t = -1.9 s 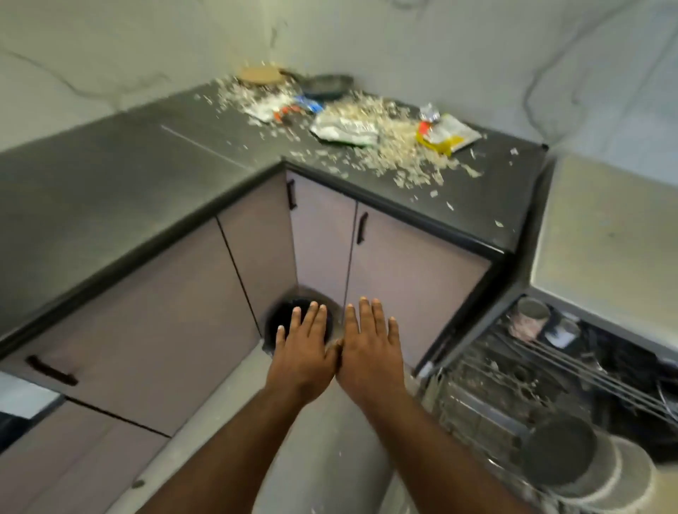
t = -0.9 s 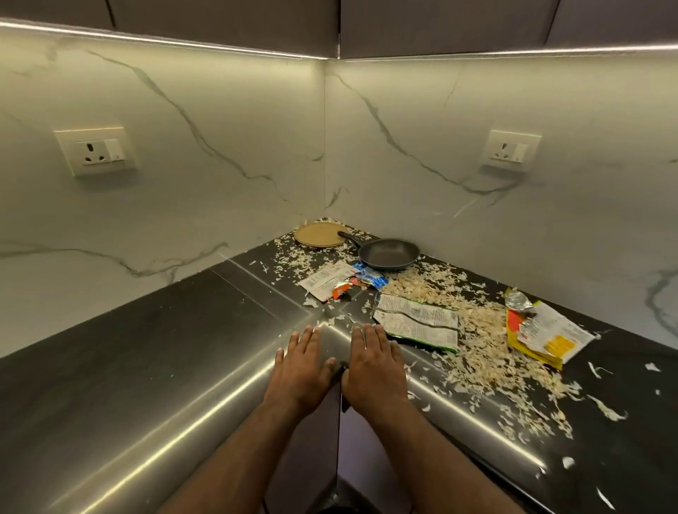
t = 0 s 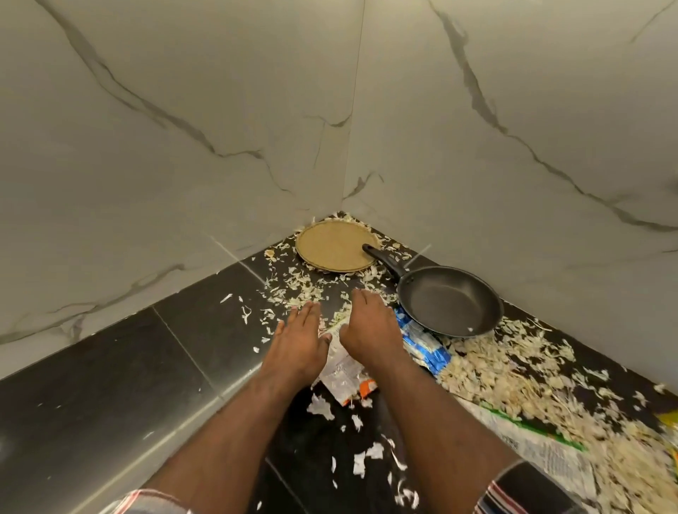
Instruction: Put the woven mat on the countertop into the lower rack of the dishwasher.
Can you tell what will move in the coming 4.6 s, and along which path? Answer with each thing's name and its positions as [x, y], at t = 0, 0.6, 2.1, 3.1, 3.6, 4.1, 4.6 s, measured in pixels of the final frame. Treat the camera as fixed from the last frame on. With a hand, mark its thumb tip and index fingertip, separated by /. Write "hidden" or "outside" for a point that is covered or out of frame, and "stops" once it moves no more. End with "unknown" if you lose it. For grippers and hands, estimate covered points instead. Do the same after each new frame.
round tan woven mat: [337, 245] [336, 247] [330, 319] outside outside hidden hidden
left hand: [329, 330]/[315, 296] [312, 313]/[303, 286] [268, 363]/[254, 322] outside unknown
right hand: [345, 327]/[358, 289] [328, 290]/[326, 264] [387, 356]/[385, 333] outside unknown

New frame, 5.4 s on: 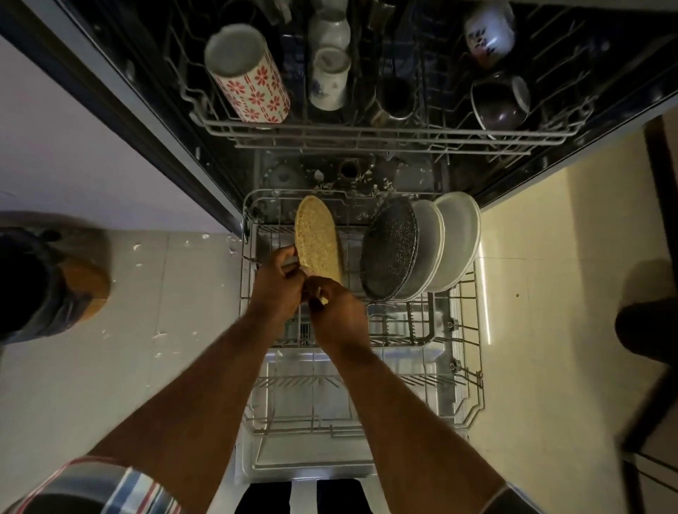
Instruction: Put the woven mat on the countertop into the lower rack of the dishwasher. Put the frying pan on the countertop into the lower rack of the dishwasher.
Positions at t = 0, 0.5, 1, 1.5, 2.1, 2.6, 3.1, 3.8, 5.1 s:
left hand: [303, 269]/[301, 250] [308, 267]/[303, 242] [289, 288]/[280, 247] [119, 344]/[86, 276] unknown
right hand: [314, 293]/[304, 282] [313, 303]/[307, 279] [316, 313]/[314, 267] [140, 348]/[140, 260] unknown

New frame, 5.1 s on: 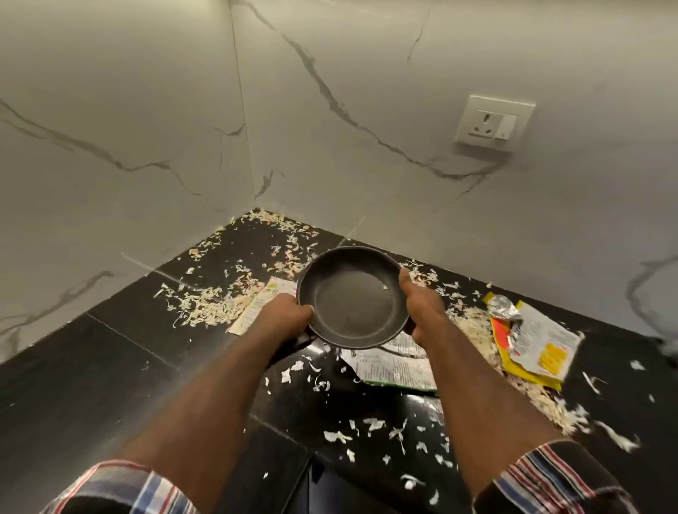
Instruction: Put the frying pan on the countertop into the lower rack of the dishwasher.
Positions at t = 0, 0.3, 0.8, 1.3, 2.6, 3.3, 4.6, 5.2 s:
black and teal frying pan: [354, 297] [342, 305] [456, 391] outside hidden outside outside outside
left hand: [309, 309]/[304, 321] [336, 343]/[324, 344] [476, 482]/[481, 486] outside unknown
right hand: [400, 269]/[393, 291] [390, 330]/[377, 350] [465, 466]/[457, 464] outside unknown

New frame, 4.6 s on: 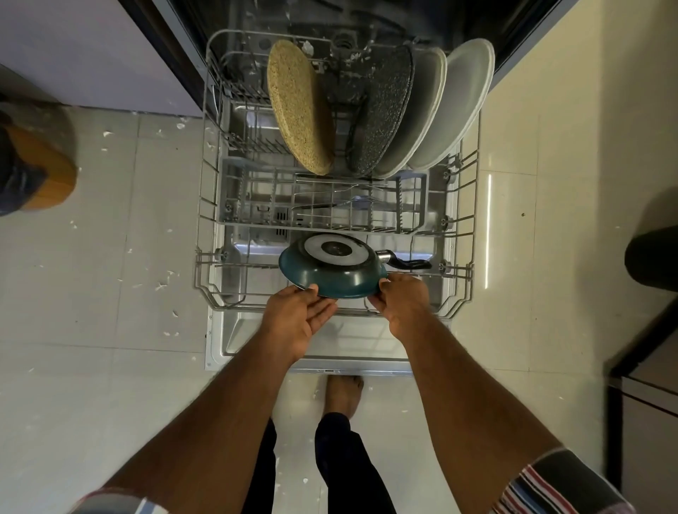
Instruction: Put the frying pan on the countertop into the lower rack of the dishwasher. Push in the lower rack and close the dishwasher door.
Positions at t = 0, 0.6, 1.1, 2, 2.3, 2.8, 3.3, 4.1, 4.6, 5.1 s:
black and teal frying pan: [334, 265] [337, 273] [352, 33] stops
lower wire dishwasher rack: [337, 185] [337, 185] [337, 190] [340, 117] [344, 84] [343, 74] [344, 46] [347, 20] [349, 29] [349, 29]
left hand: [318, 290]/[320, 283] [304, 310]/[306, 306] [305, 314]/[307, 310] [313, 229]/[310, 219] [318, 182]/[314, 169] [319, 189]/[323, 141] [315, 176]/[323, 104] [316, 94]/[330, 23] [326, 230]/[319, 195] [309, 393]/[309, 387]
right hand: [384, 281]/[379, 273] [380, 306]/[379, 299] [363, 308]/[359, 318] [369, 221]/[363, 228] [371, 176]/[366, 183] [342, 187]/[346, 159] [339, 165]/[352, 108] [355, 89]/[358, 27] [346, 220]/[355, 184] [322, 384]/[326, 373]

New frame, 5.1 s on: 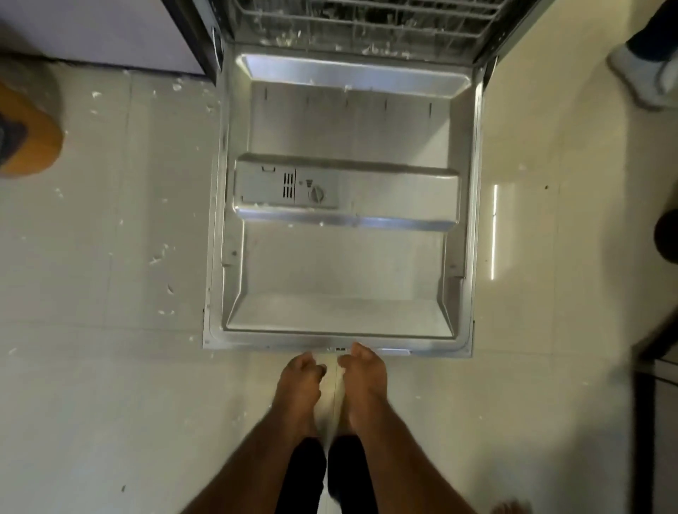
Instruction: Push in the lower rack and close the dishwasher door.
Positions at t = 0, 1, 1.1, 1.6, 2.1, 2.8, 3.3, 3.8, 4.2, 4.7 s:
stainless steel dishwasher door: [344, 212] [343, 230] [343, 230] [342, 230] [357, 232] [386, 159] [418, 7] outside outside outside
left hand: [322, 372]/[321, 365] [291, 355]/[324, 347] [290, 355]/[323, 347] [280, 369]/[318, 357] [258, 402]/[318, 381] [224, 360]/[314, 333] [227, 105]/[253, 51] unknown
right hand: [336, 360]/[340, 350] [405, 349]/[370, 341] [406, 350]/[370, 341] [421, 365]/[374, 356] [476, 402]/[403, 381] [427, 423]/[442, 349] [486, 255]/[574, 62] unknown

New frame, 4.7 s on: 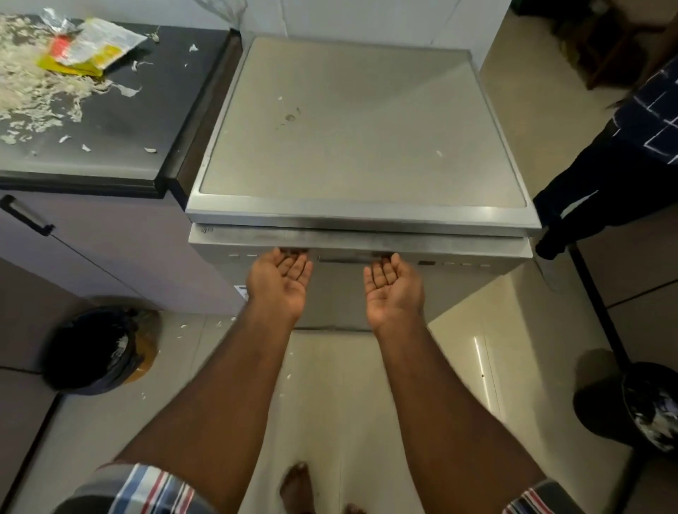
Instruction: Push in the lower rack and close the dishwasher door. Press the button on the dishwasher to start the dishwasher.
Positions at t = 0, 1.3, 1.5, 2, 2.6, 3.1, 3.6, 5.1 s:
left hand: [280, 256]/[291, 255] [266, 232]/[283, 244] [273, 253]/[273, 255] [257, 293]/[241, 258] [246, 294]/[239, 244] [245, 288]/[238, 241] [249, 282]/[240, 241] [253, 288]/[255, 239]
right hand: [390, 263]/[383, 261] [370, 239]/[371, 242] [342, 254]/[356, 247] [287, 288]/[300, 258] [245, 296]/[260, 262] [241, 288]/[260, 265] [256, 287]/[269, 263] [260, 289]/[277, 249]

